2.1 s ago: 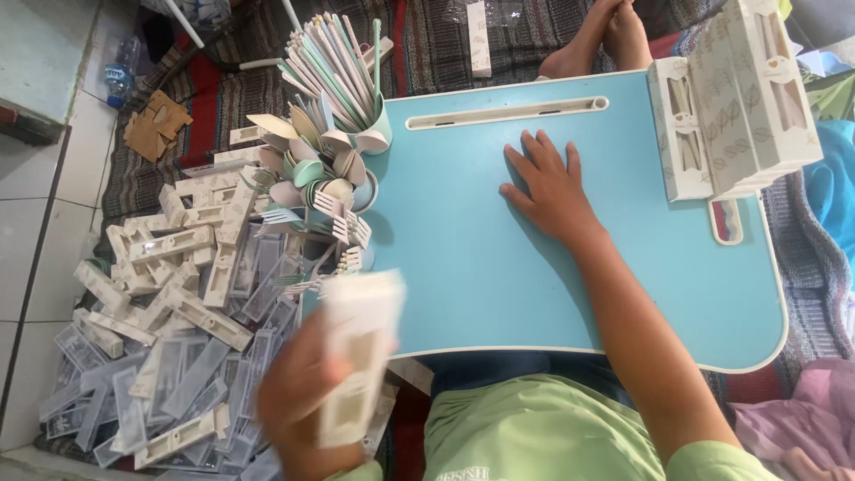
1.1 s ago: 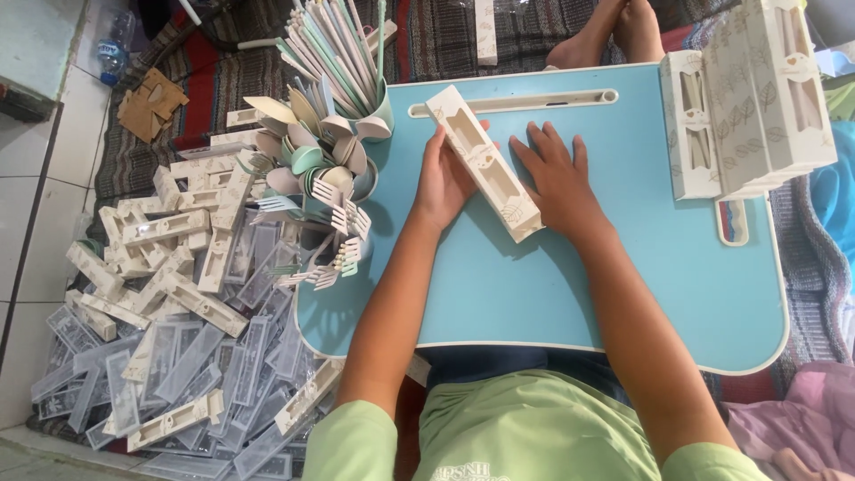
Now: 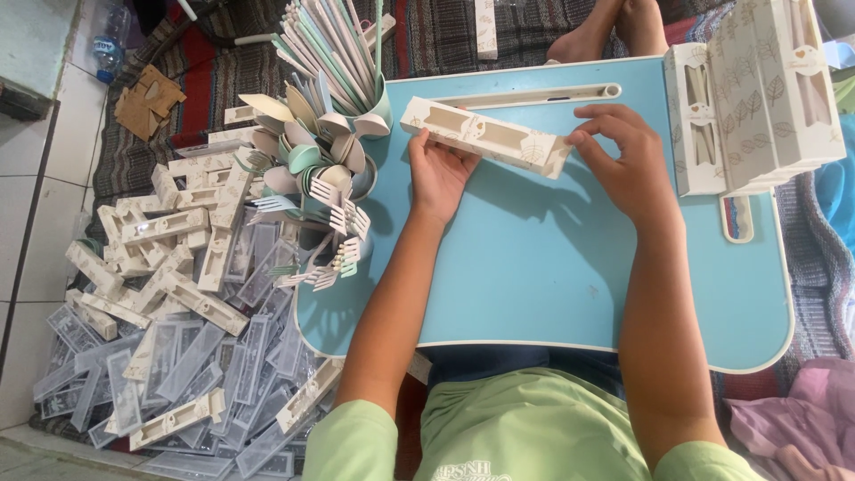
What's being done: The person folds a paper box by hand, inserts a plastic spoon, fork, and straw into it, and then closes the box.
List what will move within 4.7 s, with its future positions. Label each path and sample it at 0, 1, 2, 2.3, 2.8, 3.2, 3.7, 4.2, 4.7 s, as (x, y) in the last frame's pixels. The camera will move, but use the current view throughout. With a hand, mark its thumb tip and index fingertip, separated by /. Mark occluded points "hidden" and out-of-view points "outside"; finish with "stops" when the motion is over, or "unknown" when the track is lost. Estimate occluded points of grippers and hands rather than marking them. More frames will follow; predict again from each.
white leaf-print paper box: (484, 136) (483, 130) (539, 118) (545, 169) (535, 174) (536, 174) (538, 171) (538, 177) (536, 181)
left hand: (421, 129)/(450, 110) (427, 129)/(452, 115) (408, 128)/(483, 119) (520, 170)/(542, 158) (523, 170)/(538, 154) (524, 171)/(538, 153) stops
right hand: (576, 139)/(575, 134) (548, 156)/(563, 125) (629, 106)/(641, 108) (608, 113)/(618, 109) (588, 120)/(600, 114) (594, 117)/(595, 114) (619, 121)/(601, 96) (592, 120)/(595, 108) (595, 120)/(597, 116)

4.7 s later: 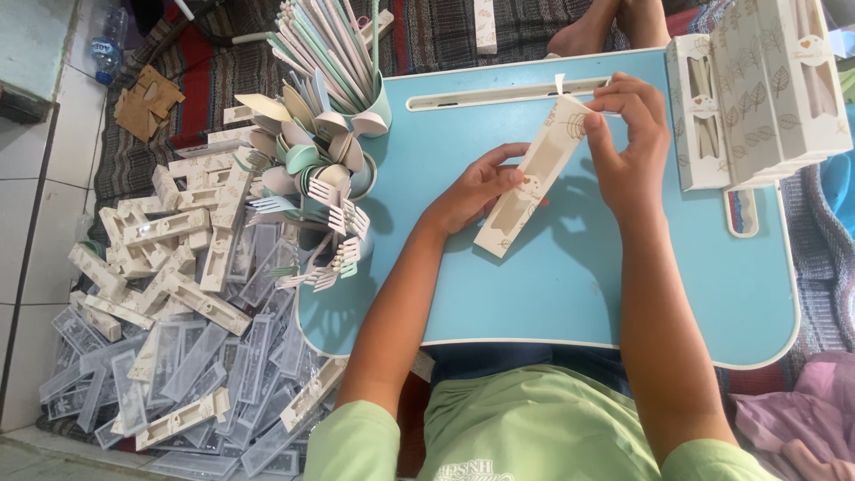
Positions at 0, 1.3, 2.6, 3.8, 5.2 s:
white leaf-print paper box: (532, 176) (531, 183) (529, 209) (526, 214) (529, 202)
left hand: (519, 172)/(535, 149) (522, 179)/(534, 148) (514, 163)/(527, 155) (520, 174)/(529, 156) (512, 157)/(519, 129)
right hand: (589, 114)/(592, 110) (581, 117)/(580, 108) (551, 133)/(559, 128) (551, 134)/(556, 131) (562, 126)/(568, 118)

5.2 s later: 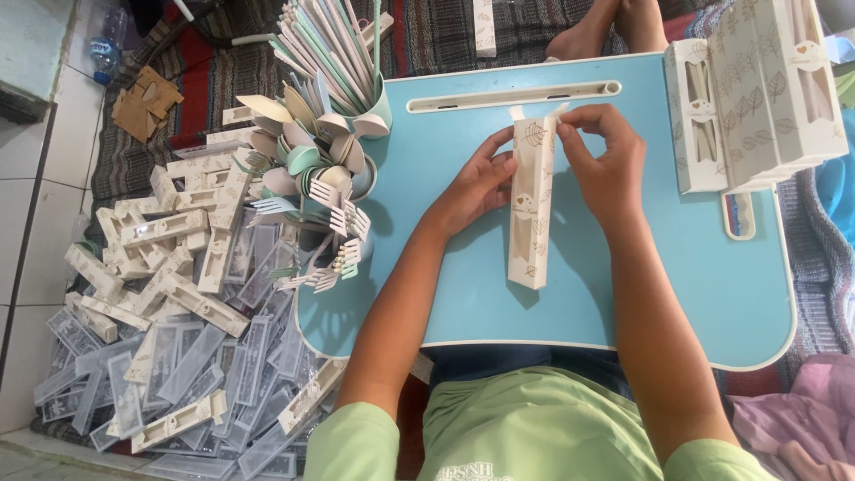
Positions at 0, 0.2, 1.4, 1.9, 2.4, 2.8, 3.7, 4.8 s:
white leaf-print paper box: (530, 203) (525, 204) (505, 209) (505, 210) (507, 210) (505, 203) (461, 167) (465, 150)
beige plastic spoon: (363, 126) (363, 126) (363, 126) (357, 130) (367, 114) (511, 35) (635, 86) (602, 125)
left hand: (514, 158)/(520, 131) (510, 157)/(520, 131) (500, 164)/(504, 137) (502, 156)/(508, 137) (505, 162)/(514, 143) (503, 152)/(502, 128) (493, 164)/(445, 113) (500, 171)/(490, 126)
right hand: (563, 127)/(569, 119) (557, 131)/(563, 123) (392, 161)/(402, 125) (369, 136)/(383, 121) (392, 105)/(407, 96) (572, 42)/(591, 38) (698, 115)/(708, 115) (676, 123)/(687, 120)

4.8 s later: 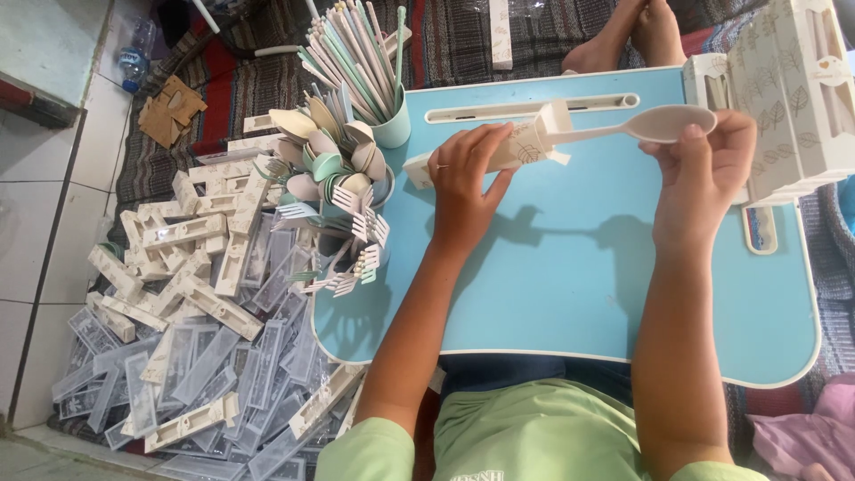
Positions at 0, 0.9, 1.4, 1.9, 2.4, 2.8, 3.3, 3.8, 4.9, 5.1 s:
white leaf-print paper box: (481, 151) (487, 163) (487, 163) (487, 164) (487, 165) (486, 163) (486, 163) (486, 164) (499, 165) (499, 164)
beige plastic spoon: (617, 130) (567, 148) (565, 156) (565, 156) hidden hidden hidden hidden hidden hidden
left hand: (515, 172)/(507, 128) (526, 180)/(529, 138) (526, 179)/(532, 142) (527, 182)/(534, 142) (527, 182)/(538, 146) (524, 180)/(536, 142) (525, 182)/(539, 146) (528, 183)/(538, 148) (536, 191)/(548, 159) (533, 188)/(549, 156)
right hand: (693, 127)/(703, 125) (603, 149)/(611, 129) (594, 150)/(601, 145) (587, 153)/(597, 147) (570, 164)/(578, 154) (576, 162)/(578, 152) (570, 164)/(574, 154) (568, 169)/(571, 157) (572, 182)/(582, 177) (573, 181)/(581, 178)

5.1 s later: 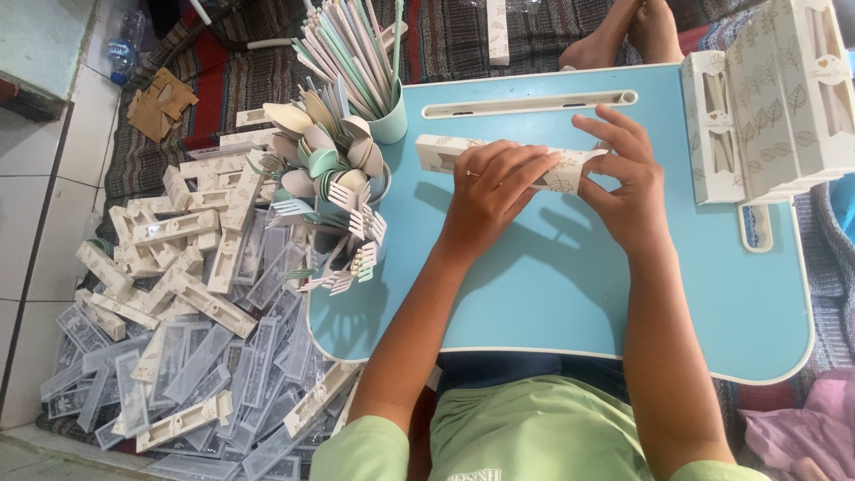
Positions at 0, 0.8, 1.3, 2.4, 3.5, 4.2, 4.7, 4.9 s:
right hand: (575, 180)/(584, 178) (572, 178)/(586, 174) (569, 177)/(564, 169) (565, 181)/(563, 170) (567, 178)/(568, 166) (560, 182)/(567, 170) (567, 179)/(563, 164) (558, 181)/(566, 166)

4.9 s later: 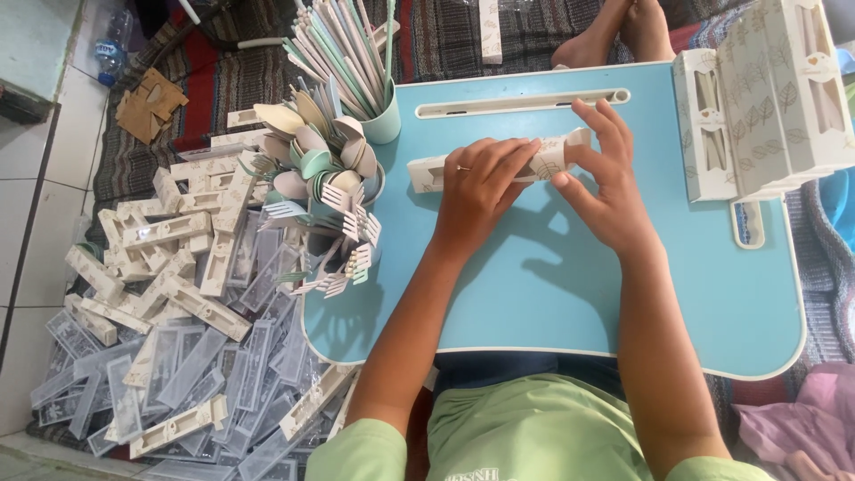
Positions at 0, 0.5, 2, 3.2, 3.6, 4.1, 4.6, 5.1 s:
right hand: (551, 179)/(558, 164) (574, 172)/(552, 160) (590, 162)/(557, 171) (567, 173)/(554, 158) (559, 175)/(558, 168) (553, 177)/(551, 160) (553, 176)/(553, 167) (571, 177)/(557, 175)

